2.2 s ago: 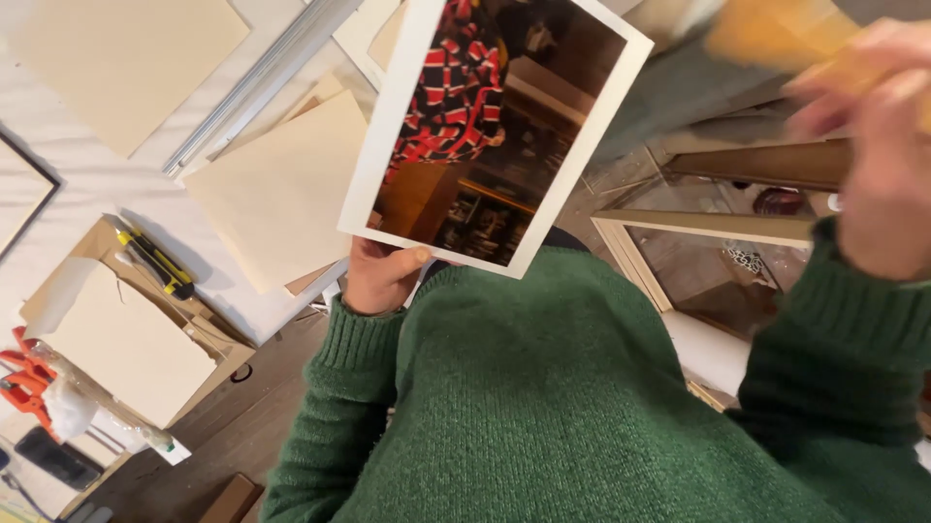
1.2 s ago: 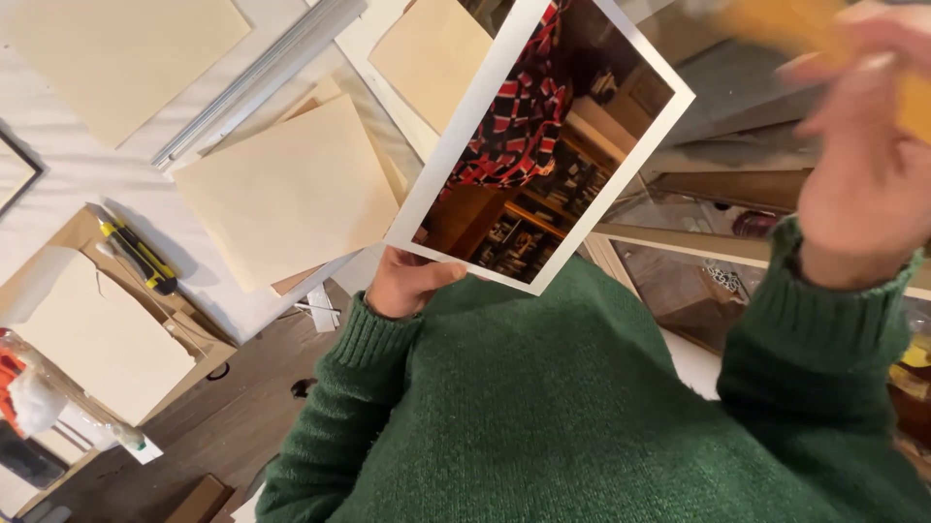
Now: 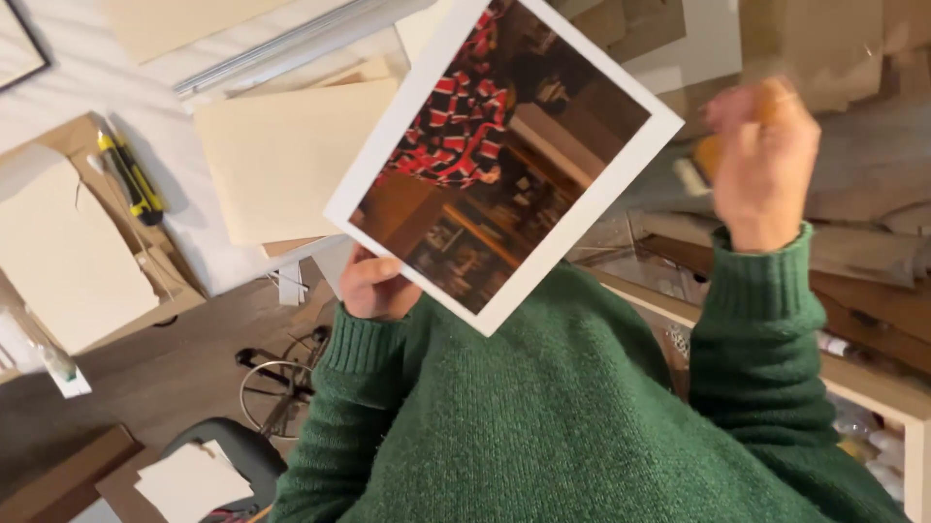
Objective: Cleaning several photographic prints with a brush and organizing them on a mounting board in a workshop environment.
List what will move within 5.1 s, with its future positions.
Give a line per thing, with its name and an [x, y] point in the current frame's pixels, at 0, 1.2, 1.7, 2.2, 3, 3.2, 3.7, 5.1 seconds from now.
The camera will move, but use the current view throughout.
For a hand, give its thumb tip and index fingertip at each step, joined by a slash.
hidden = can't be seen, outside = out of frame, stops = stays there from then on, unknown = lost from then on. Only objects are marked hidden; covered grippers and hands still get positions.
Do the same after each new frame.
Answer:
white-bordered photo print with brown back: [502, 155] [190, 108] hidden hidden [447, 100] [445, 102] [455, 101] [439, 116]
cream mounting sheet: [295, 163] [295, 163] [301, 146] [278, 160] [274, 163] [275, 165] [144, 207] [144, 207]
left hand: [396, 267]/[401, 194] [143, 207]/[141, 170] [236, 217]/[228, 207] [234, 245]/[228, 236] [214, 236]/[207, 222] [217, 235]/[211, 223] [217, 246]/[192, 232] [286, 192]/[287, 170]
right hand: [769, 94]/[727, 118] [316, 14]/[294, 35] unknown

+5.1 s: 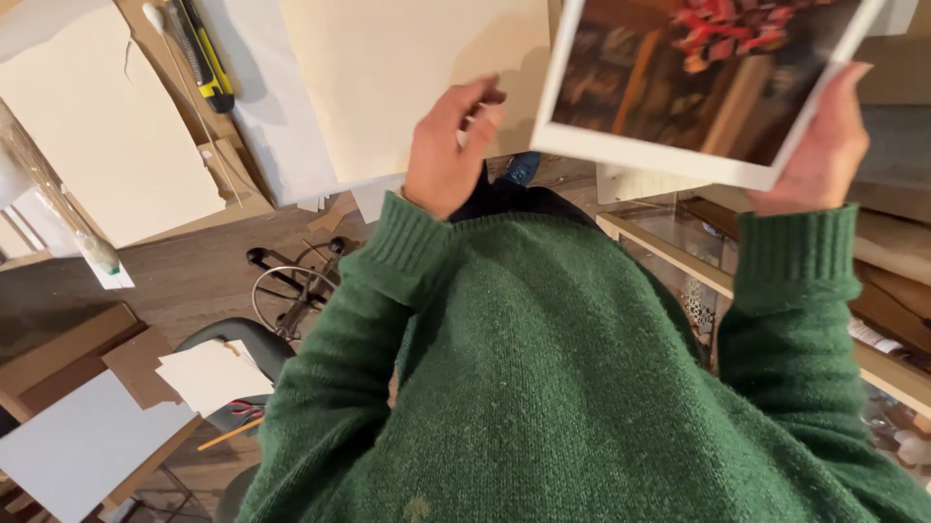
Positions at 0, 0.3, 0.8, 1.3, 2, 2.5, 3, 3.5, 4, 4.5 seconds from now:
white-bordered photo print with brown back: [701, 61] [538, 57] [432, 50] [424, 101] [408, 79] [408, 78] stops
left hand: [496, 115]/[493, 85] [416, 102]/[421, 93] [308, 122]/[311, 77] [334, 145]/[325, 113] [362, 189]/[332, 147] [371, 193]/[334, 143] [438, 167]/[439, 124] [461, 144]/[478, 115] stops
right hand: [871, 75]/[809, 62] [709, 60]/[685, 56] [588, 77]/[582, 35] [543, 117]/[547, 72] [522, 168]/[539, 108] [526, 157]/[536, 115] [534, 140]/[540, 127] [535, 141]/[534, 134] [531, 138]/[528, 131] [539, 205]/[536, 198]

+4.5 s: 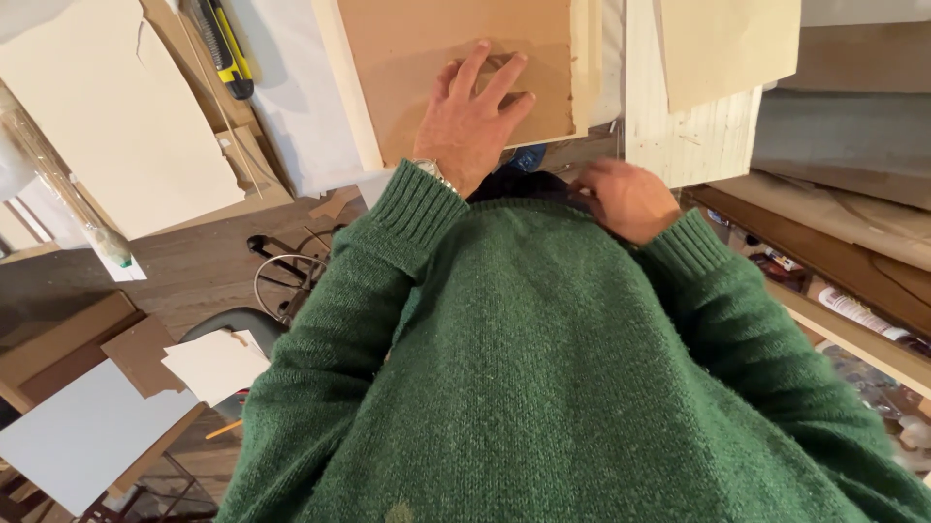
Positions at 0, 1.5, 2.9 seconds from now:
right hand: [580, 191]/[578, 184] [577, 116]/[584, 116] [620, 48]/[618, 41]

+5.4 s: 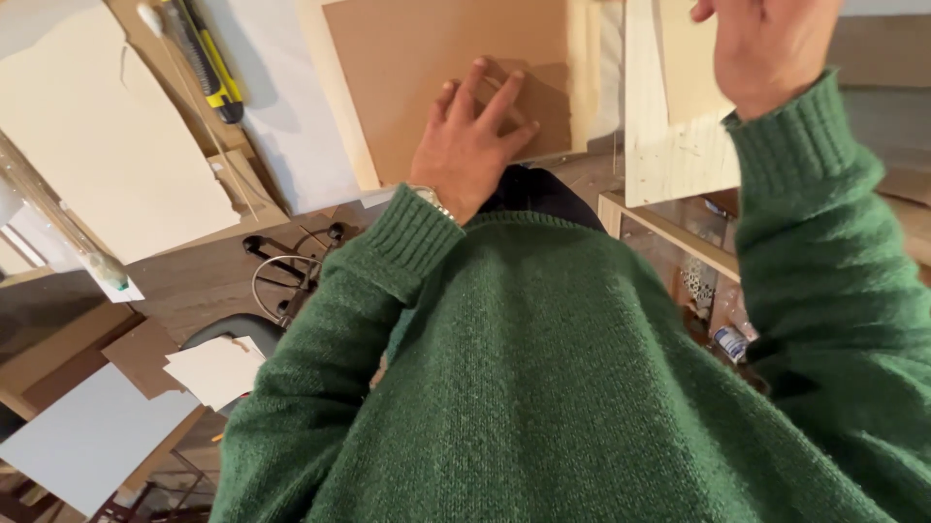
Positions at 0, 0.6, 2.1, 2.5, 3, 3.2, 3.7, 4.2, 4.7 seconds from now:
flat wooden-handled brush: hidden [640, 144] [648, 116] [641, 114] [713, 227] [664, 201] [657, 165] [645, 138] [656, 190]
right hand: outside/[709, 8] [605, 132]/[601, 117] [583, 136]/[577, 116] [573, 120]/[589, 96] [650, 217]/[645, 215] [614, 180]/[618, 172] [582, 162]/[580, 155] [600, 123]/[612, 120] [621, 173]/[613, 154]

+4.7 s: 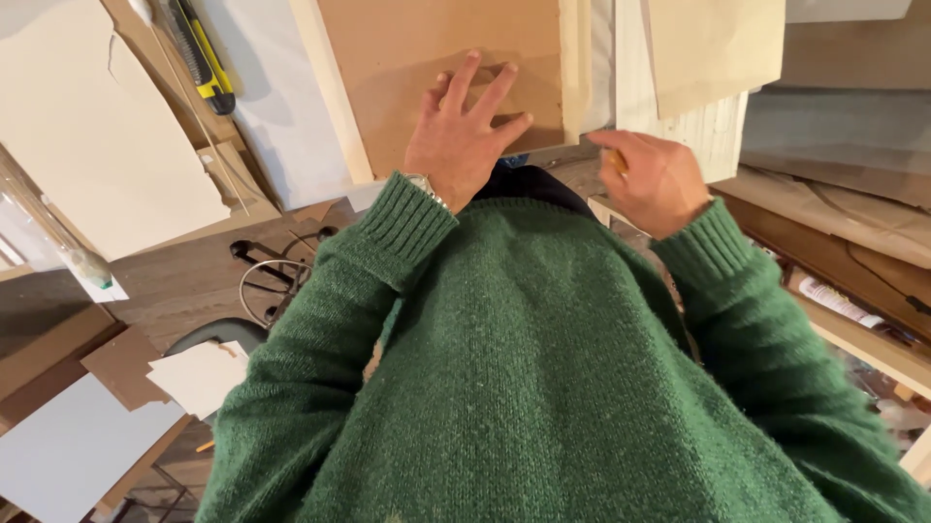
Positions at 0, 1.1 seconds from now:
flat wooden-handled brush: [643, 173] [646, 150]
right hand: [608, 157]/[599, 138] [604, 131]/[611, 158]

